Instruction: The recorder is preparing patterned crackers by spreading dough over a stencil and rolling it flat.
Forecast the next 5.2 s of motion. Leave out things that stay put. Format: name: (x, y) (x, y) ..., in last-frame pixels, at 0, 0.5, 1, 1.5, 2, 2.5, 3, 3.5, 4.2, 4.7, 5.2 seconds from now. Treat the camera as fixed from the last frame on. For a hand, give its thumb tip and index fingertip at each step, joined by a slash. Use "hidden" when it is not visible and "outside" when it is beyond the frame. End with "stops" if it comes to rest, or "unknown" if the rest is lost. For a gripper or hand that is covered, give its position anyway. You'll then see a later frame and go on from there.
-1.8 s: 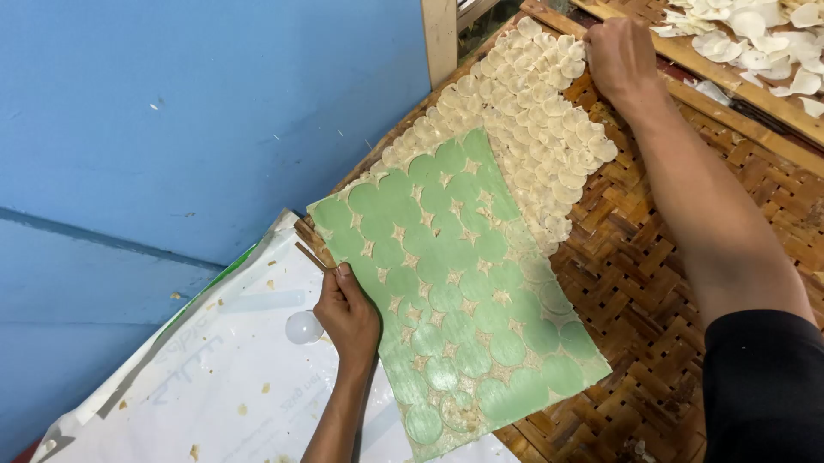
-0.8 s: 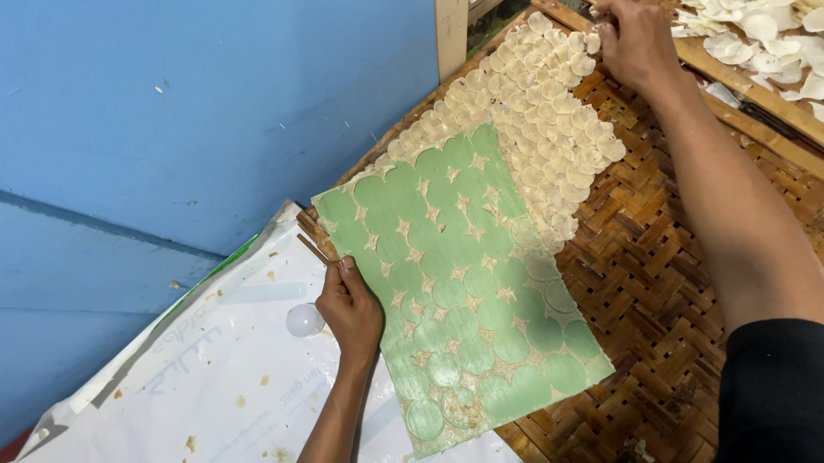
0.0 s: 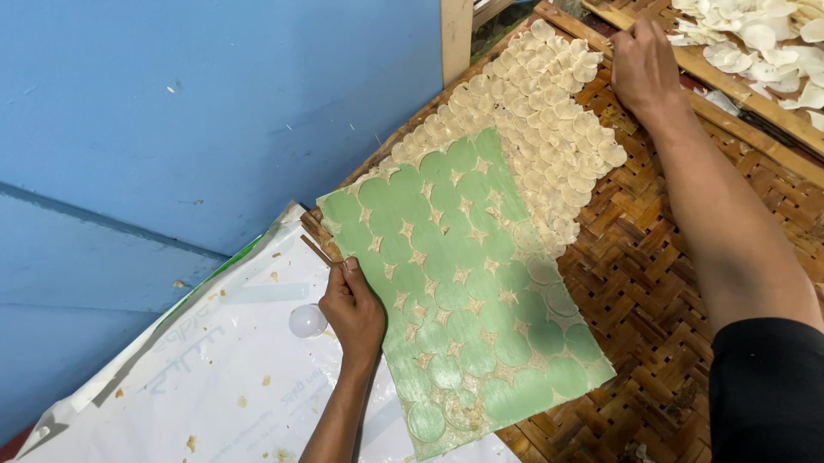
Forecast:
green plastic sheet: (462, 291) (445, 280) (373, 346) outside outside outside outside outside outside (436, 396) (450, 395)
small scrap of dough: hidden (584, 105) (554, 317) (428, 424) outside (383, 462) (377, 447) (379, 446) (468, 337) (551, 186) (556, 119)
left hand: (352, 261)/(363, 288) (343, 255)/(358, 277) (237, 345)/(268, 359) outside outside outside outside outside outside (324, 389)/(342, 395) (333, 396)/(350, 396)
right hand: (624, 41)/(619, 46) (594, 97)/(604, 103) (557, 322)/(549, 307) (435, 425)/(425, 413) outside/(386, 462) outside/(388, 454) (383, 449)/(388, 442) (378, 452)/(382, 444) (480, 336)/(471, 324) (555, 192)/(556, 189) (559, 117)/(563, 110)

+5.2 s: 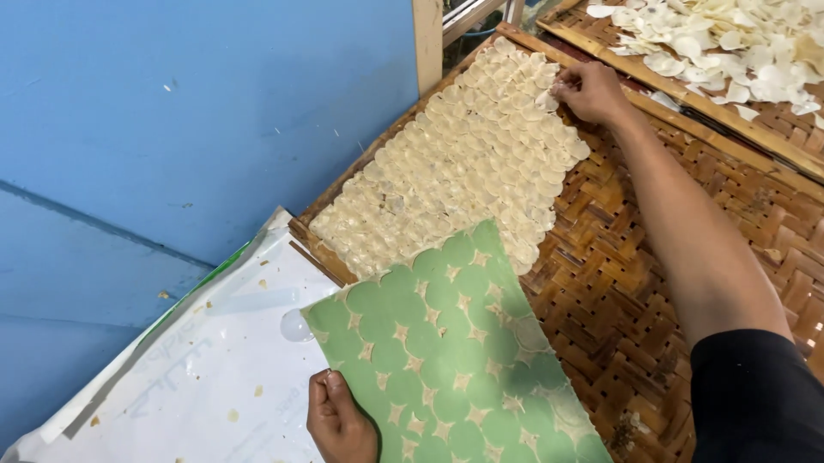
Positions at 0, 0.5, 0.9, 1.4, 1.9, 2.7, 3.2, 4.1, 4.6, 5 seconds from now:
green plastic sheet: (457, 373) (457, 371) (456, 370) (456, 367) (459, 368) (458, 367) (442, 360) (436, 382) (440, 383) (445, 385)
small scrap of dough: (551, 95) (552, 97) (548, 100) (547, 93) hidden hidden (536, 141) (517, 326) (519, 319) (510, 325)
right hand: (555, 92)/(558, 86) (568, 100)/(553, 86) (555, 93)/(558, 85) (545, 93)/(546, 93) (561, 93)/(554, 93) (570, 99)/(556, 91) (532, 131)/(547, 124) (525, 330)/(522, 317) (524, 325)/(522, 315) (516, 329)/(522, 321)

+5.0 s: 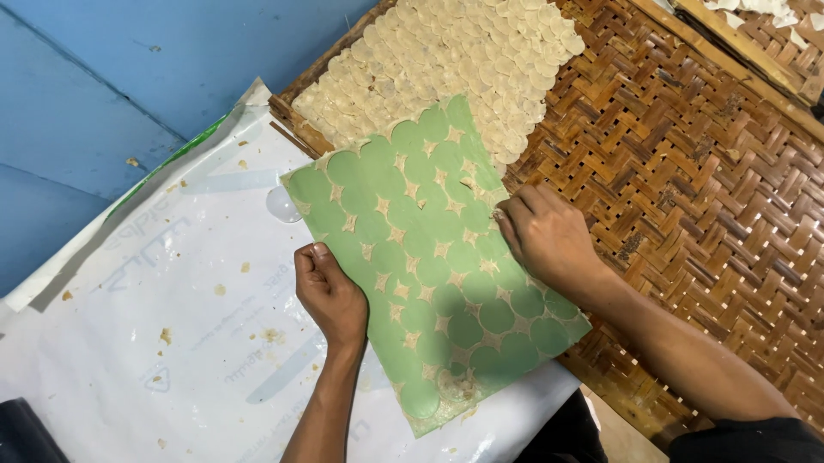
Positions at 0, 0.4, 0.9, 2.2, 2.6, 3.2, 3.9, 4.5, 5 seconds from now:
green plastic sheet: (430, 262) (430, 263) (432, 265) (259, 437) (233, 413) (222, 384) (210, 381) stops
small scrap of dough: (497, 213) (521, 197) (528, 192) (214, 372) (229, 375) (223, 321) (219, 300) (219, 309) (223, 313)
left hand: (316, 248)/(335, 255) (316, 250)/(334, 257) (317, 251)/(335, 258) outside outside (111, 456)/(93, 456) (99, 459)/(80, 459) stops
right hand: (503, 216)/(510, 211) (527, 204)/(527, 197) (533, 198)/(527, 192) (241, 364)/(211, 373) (233, 369)/(227, 361) (233, 314)/(221, 311) (234, 290)/(212, 294) (231, 298)/(217, 301) (228, 303)/(219, 303)

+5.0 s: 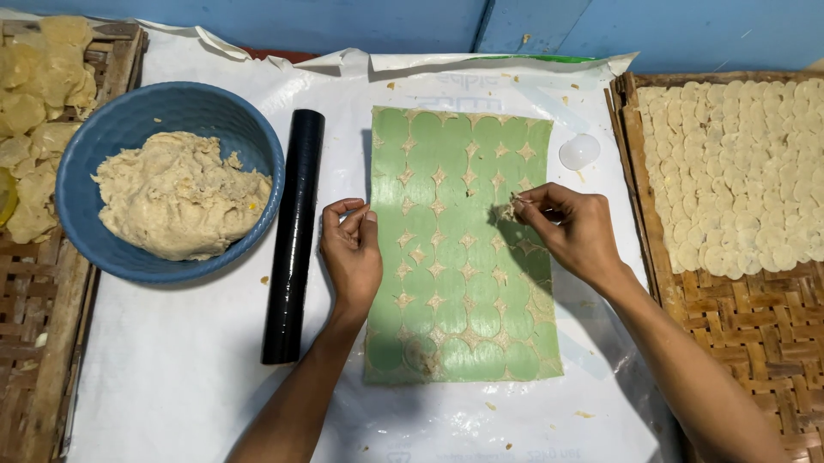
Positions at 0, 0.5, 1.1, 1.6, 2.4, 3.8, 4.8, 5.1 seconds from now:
small scrap of dough: (512, 208) (516, 207) (514, 209) (516, 205) (539, 206) (524, 205) (535, 208) (532, 211)
right hand: (524, 206)/(519, 200) (533, 205)/(522, 201) (529, 205)/(522, 198) (527, 206)/(529, 196) (558, 217)/(549, 204) (543, 209)/(530, 212) (556, 218)/(547, 207) (549, 218)/(552, 209)

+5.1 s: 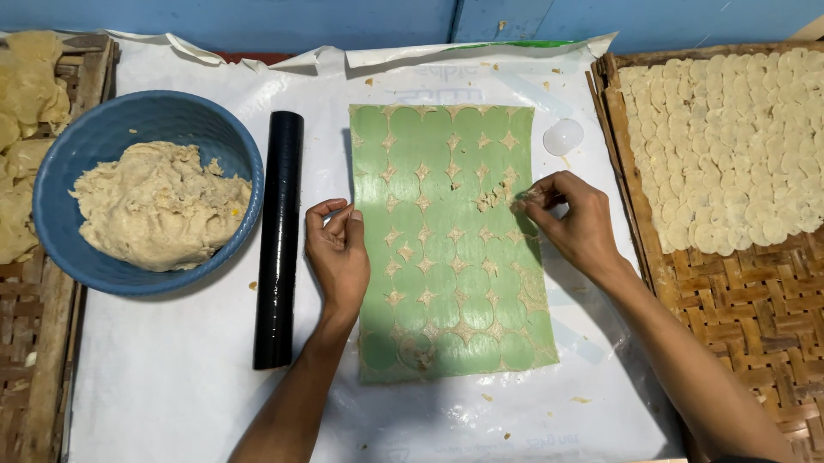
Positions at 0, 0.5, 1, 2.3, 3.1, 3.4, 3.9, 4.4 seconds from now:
green plastic sheet: (448, 240) (450, 240) (448, 243) (415, 216) (417, 215) (420, 214) stops
small white round plastic cutter: (563, 136) (563, 136) hidden (552, 277) (535, 259) (489, 219) (547, 253) (551, 257)
small scrap of dough: (515, 198) (511, 197) (471, 170) stops
left hand: (354, 215)/(339, 205) (356, 214)/(340, 204) (351, 218)/(338, 209) (331, 228)/(319, 216) (343, 228)/(332, 197) (343, 231)/(329, 200) stops
right hand: (532, 204)/(534, 195) (531, 196)/(529, 182) (543, 153)/(557, 112) (551, 287)/(559, 255) (524, 266)/(551, 251) (484, 228)/(494, 201) (545, 258)/(537, 238) (541, 268)/(562, 243)

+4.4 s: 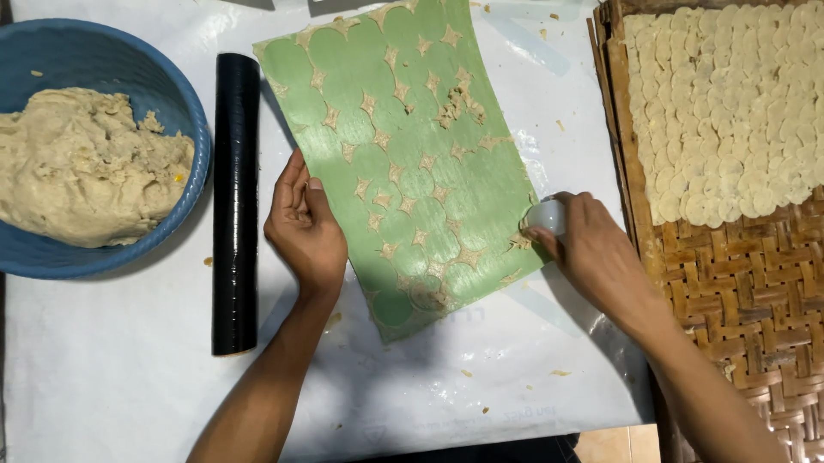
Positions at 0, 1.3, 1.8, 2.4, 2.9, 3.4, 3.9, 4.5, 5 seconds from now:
green plastic sheet: (404, 159) (414, 165) (413, 168) (412, 161) (415, 157) (432, 165) (423, 166) (430, 173) (436, 180)
small white round plastic cutter: (546, 217) (554, 211) (542, 217) (556, 226) (505, 240) (449, 303) (471, 245) (491, 287) (477, 288)
left hand: (311, 183)/(296, 147) (318, 186)/(303, 151) (320, 184)/(307, 149) (325, 184)/(309, 149) (327, 180)/(315, 147) (333, 177)/(318, 144) (332, 180)/(317, 149) (339, 183)/(326, 149) (341, 184)/(329, 151)
right hand: (534, 228)/(558, 201) (548, 220)/(540, 189) (545, 232)/(549, 202) (550, 240)/(557, 203) (504, 256)/(508, 215) (456, 326)/(446, 275) (480, 254)/(490, 222) (492, 307)/(489, 259) (476, 305)/(480, 260)

